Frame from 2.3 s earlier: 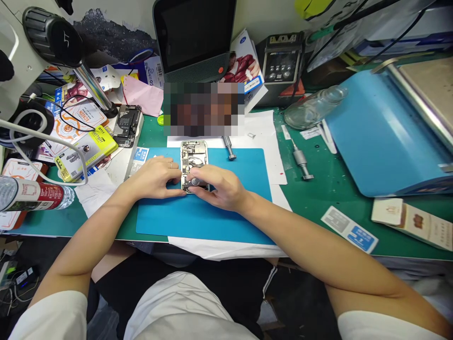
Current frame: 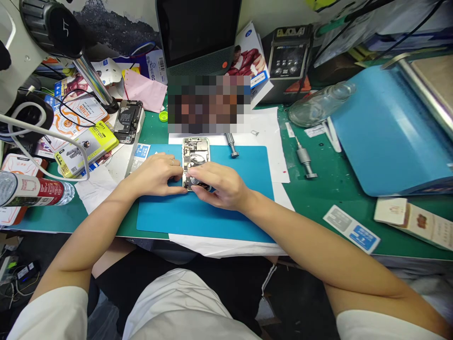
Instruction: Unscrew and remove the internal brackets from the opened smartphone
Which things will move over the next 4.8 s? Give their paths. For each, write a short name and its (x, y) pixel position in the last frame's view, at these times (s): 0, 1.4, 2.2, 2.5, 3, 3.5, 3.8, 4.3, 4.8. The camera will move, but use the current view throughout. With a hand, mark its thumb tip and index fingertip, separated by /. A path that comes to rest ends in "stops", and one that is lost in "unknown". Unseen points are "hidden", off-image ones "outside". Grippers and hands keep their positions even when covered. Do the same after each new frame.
silver-grey precision screwdriver: (195, 179) (194, 179) (195, 177) (195, 178) (195, 178) (195, 177) (195, 177) (204, 165) (201, 170)
right hand: (192, 186)/(190, 172) (192, 187)/(189, 172) (195, 183)/(191, 168) (195, 183)/(192, 167) (193, 187)/(191, 168) (193, 185)/(191, 168) (192, 187)/(193, 166) (198, 176)/(201, 145) (196, 180)/(197, 152)

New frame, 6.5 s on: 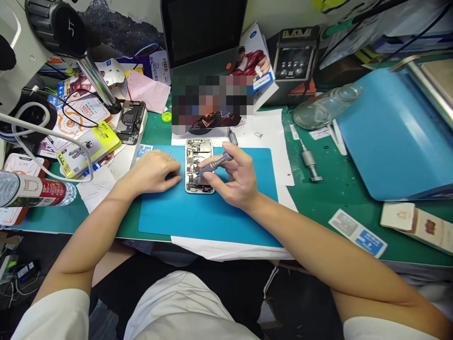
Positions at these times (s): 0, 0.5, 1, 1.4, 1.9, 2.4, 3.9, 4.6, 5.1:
silver-grey precision screwdriver: (216, 163) (215, 165) (230, 163) (235, 150) (235, 151) (256, 137) (240, 149) stops
dark grey precision screwdriver: (233, 138) (233, 138) (233, 138) (233, 138) (233, 138) hidden (238, 143) (255, 136) (254, 146)
left hand: (180, 177)/(171, 178) (177, 161)/(171, 168) (179, 165)/(170, 172) (182, 173)/(172, 178) (185, 177)/(172, 180) stops
right hand: (206, 176)/(222, 147) (206, 177)/(224, 144) (216, 170)/(232, 139) (226, 153)/(222, 135) (229, 154)/(223, 141) (237, 142)/(240, 131) (240, 150)/(229, 137) (258, 141)/(248, 151) (259, 142)/(253, 156)

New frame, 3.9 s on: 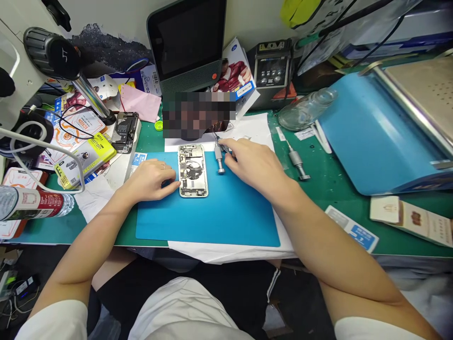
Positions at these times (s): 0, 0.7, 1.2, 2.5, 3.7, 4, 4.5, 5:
dark grey precision screwdriver: (227, 148) (240, 142) (240, 151) (234, 137) (235, 139) (236, 138) (239, 136) (243, 135)
right hand: (229, 154)/(219, 143) (244, 146)/(236, 155) (246, 146)/(241, 160) (225, 140)/(224, 125) (223, 144)/(228, 118) (225, 143)/(230, 117) (227, 141)/(234, 115) (229, 140)/(236, 115)

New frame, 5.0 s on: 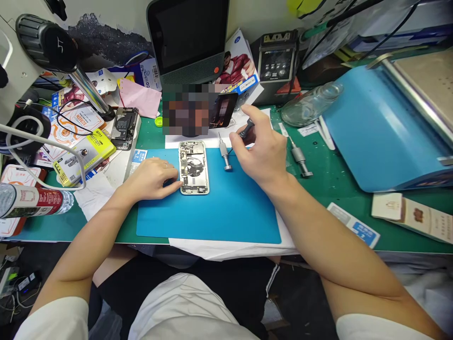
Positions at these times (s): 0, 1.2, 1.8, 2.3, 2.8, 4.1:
dark grey precision screwdriver: (246, 130) (204, 173) (203, 173) (200, 175) stops
left hand: (182, 182)/(171, 185) (184, 196)/(170, 186) stops
right hand: (232, 136)/(239, 110) (195, 185)/(204, 164) (197, 183)/(202, 161) (193, 185)/(196, 163) stops

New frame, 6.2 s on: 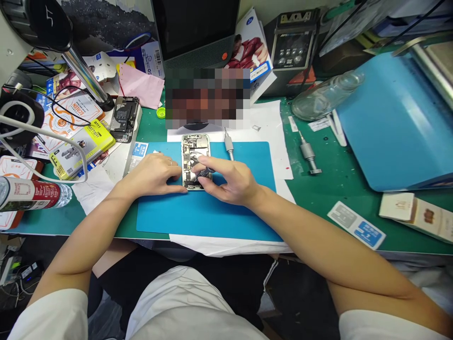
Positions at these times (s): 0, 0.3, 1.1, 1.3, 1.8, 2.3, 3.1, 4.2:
left hand: (187, 191)/(171, 181) (188, 191)/(172, 181) (187, 192)/(172, 181) (188, 192)/(172, 181) (194, 207)/(179, 199) (207, 225)/(194, 193) (210, 227)/(195, 194) (210, 227)/(196, 195)
right hand: (200, 178)/(199, 159) (200, 180)/(197, 162) (199, 178)/(196, 159) (201, 176)/(197, 157) (200, 176)/(194, 159) (196, 181)/(192, 164) (197, 179)/(195, 159) (201, 176)/(198, 150)

